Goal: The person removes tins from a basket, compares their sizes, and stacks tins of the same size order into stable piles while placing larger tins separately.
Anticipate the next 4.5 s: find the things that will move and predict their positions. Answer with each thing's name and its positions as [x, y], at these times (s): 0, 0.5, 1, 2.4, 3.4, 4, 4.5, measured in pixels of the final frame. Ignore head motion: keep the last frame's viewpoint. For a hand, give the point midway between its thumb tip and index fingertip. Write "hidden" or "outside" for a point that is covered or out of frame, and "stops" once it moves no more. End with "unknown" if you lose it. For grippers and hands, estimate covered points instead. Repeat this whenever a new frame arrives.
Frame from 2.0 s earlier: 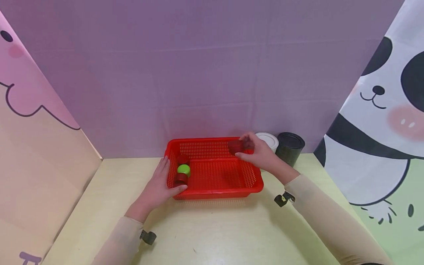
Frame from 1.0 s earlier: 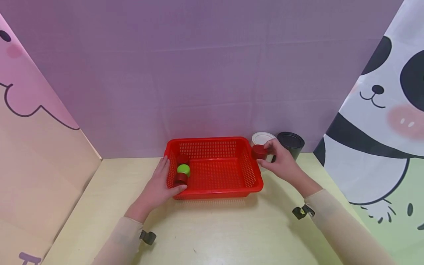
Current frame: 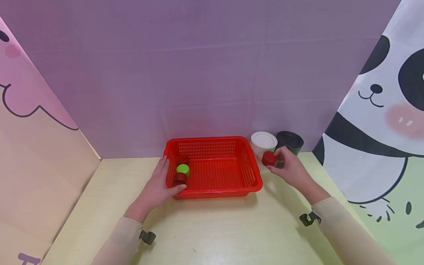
small red round tin: [270, 158] [271, 161] [269, 166] [267, 172] [267, 172] stops
right hand: [277, 162] [279, 164] [277, 168] [275, 174] [276, 169] [268, 155] [252, 155]

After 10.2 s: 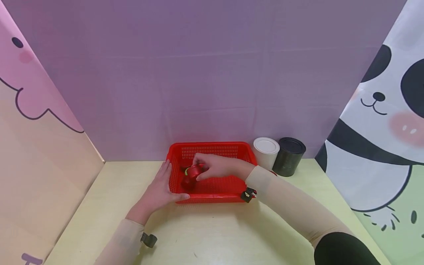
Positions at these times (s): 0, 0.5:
small red round tin: [194, 172] [207, 161]
right hand: [204, 174] [214, 164]

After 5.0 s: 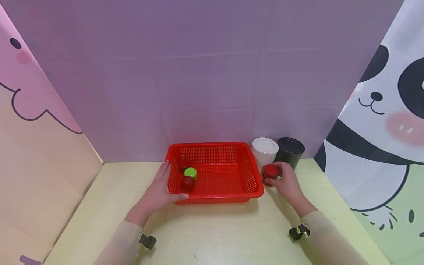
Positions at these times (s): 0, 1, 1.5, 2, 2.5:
right hand: [276, 171] [276, 171] [276, 171] [279, 162] [252, 155]

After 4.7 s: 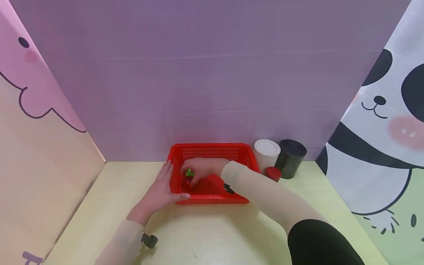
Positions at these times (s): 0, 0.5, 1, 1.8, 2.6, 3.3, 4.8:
small red round tin: [188, 183] [188, 182] [188, 182] [188, 179] [193, 170] [207, 162] [244, 162]
right hand: [195, 180] [195, 184] [195, 184] [196, 181] [203, 170] [215, 163] [253, 160]

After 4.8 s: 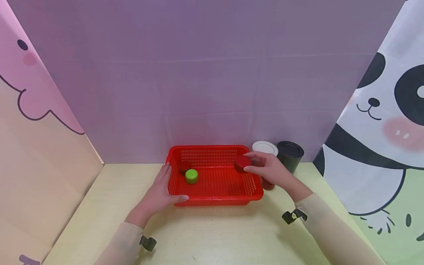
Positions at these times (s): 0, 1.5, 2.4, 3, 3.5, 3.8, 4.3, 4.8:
small red round tin: [242, 163] [275, 168] stops
right hand: [251, 161] [282, 165] [280, 166] [280, 166] [280, 166] [280, 166] [288, 161] [266, 158]

